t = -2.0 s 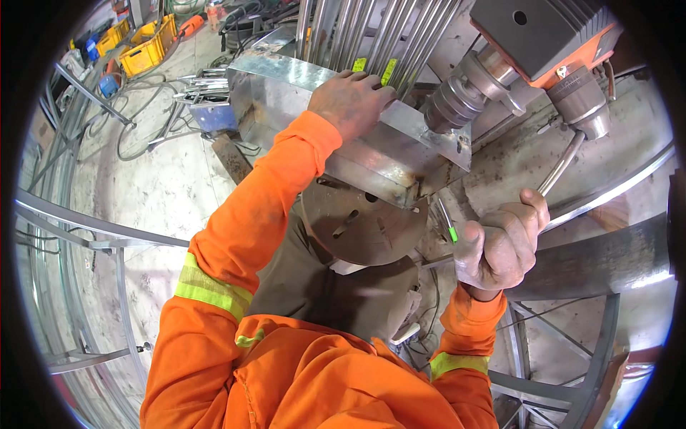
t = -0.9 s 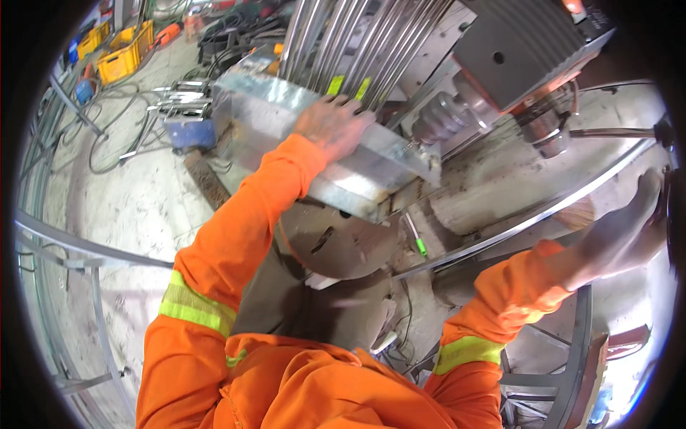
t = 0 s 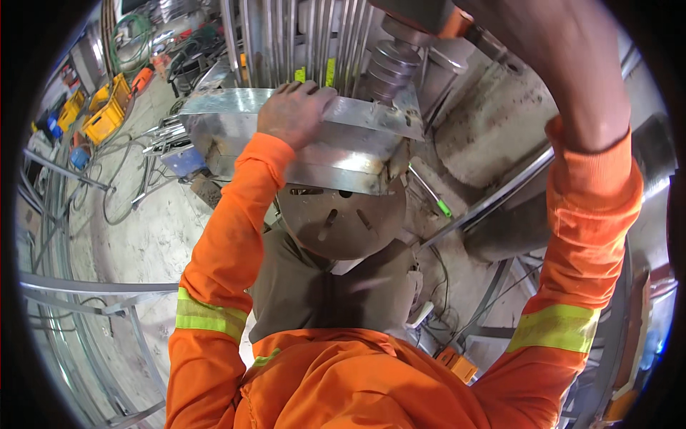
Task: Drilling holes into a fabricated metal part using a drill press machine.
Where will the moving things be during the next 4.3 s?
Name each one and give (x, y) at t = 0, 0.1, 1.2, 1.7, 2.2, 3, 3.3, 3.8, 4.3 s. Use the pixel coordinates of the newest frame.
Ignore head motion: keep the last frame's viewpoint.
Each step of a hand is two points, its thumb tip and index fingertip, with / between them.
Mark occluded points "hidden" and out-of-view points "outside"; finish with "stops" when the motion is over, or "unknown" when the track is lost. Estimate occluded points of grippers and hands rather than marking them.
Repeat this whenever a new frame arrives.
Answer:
welded sheet metal tray: (305, 139) (313, 141) (317, 160) (313, 179) (279, 212) (325, 230) (363, 227) (382, 255) (401, 272)
left hand: (328, 106)/(336, 96) (334, 102)/(333, 95) (301, 148)/(322, 130) (283, 167)/(319, 141) (215, 184)/(225, 166) (267, 172)/(288, 148) (273, 184)/(294, 138) (357, 203)/(364, 192) (388, 210)/(377, 184)

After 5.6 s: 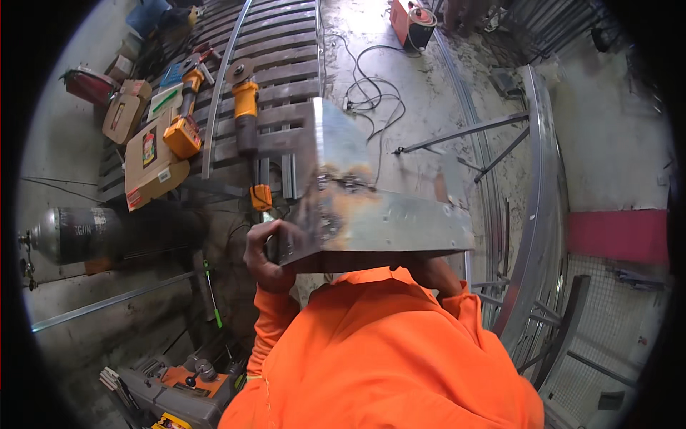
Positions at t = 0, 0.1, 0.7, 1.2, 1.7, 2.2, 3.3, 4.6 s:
welded sheet metal tray: (370, 209) (407, 195) (464, 110) (409, 24) outside outside outside outside
left hand: (301, 244)/(276, 227) (356, 209)/(333, 187) (430, 86)/(422, 64) (367, 8)/outside outside outside outside outside
right hand: (398, 260)/(389, 256) (426, 253)/(417, 250) (488, 153)/(472, 152) (435, 63)/(430, 63) (431, 20)/(427, 24) outside outside outside

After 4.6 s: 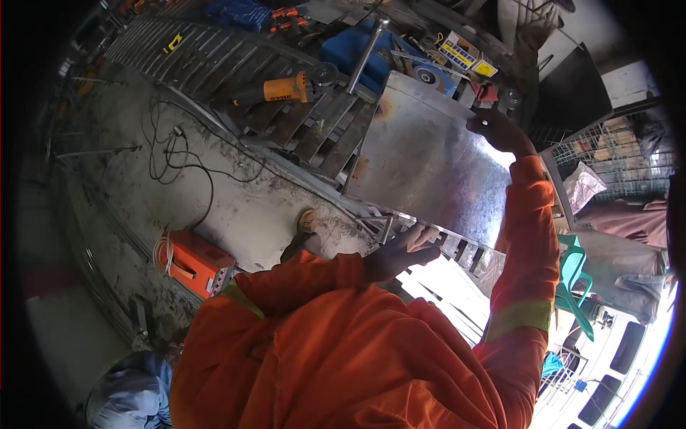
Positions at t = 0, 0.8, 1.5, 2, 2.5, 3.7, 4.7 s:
welded sheet metal tray: (429, 161) (430, 147) (443, 158) stops
left hand: (436, 249)/(433, 226) (442, 220)/(430, 203) (367, 125)/(369, 131) (440, 154)/(455, 155) (551, 330)/(559, 353) (542, 357)/(529, 360) (455, 383)/(460, 367)
right hand: (469, 124)/(469, 117) (479, 124)/(482, 110) (471, 281)/(465, 275) (492, 300)/(487, 291) outside (452, 355)/(463, 344) (450, 401)/(455, 393)

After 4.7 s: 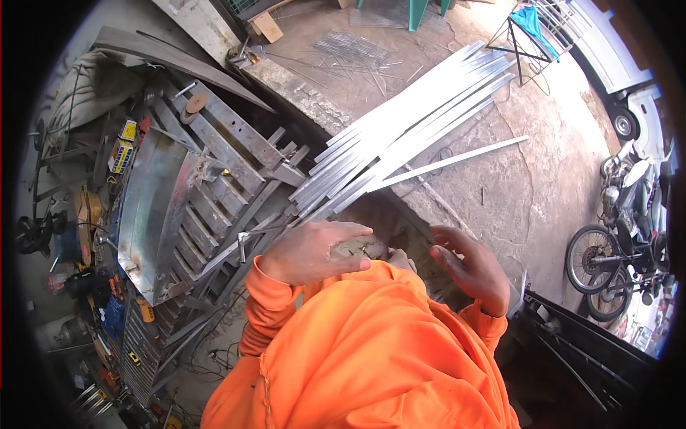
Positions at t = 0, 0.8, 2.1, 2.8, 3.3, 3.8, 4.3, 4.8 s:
metal-handled hammer: hidden hidden (238, 45) (238, 45) (239, 46) (233, 28) (254, 47) (222, 115)
left hand: (364, 265)/(363, 233) (320, 143)/(312, 142) (264, 84)/(257, 88) (254, 112)/(245, 111) (260, 123)/(254, 126) (254, 109)/(247, 112) (256, 75)/(258, 84) (272, 180)/(290, 200)
right hand: (436, 251)/(438, 229) (448, 125)/(446, 121) (362, 38)/(362, 39) (281, 58)/(284, 59) (245, 63)/(244, 59) (258, 37)/(261, 40) (303, 76)/(310, 75) (275, 145)/(269, 133)

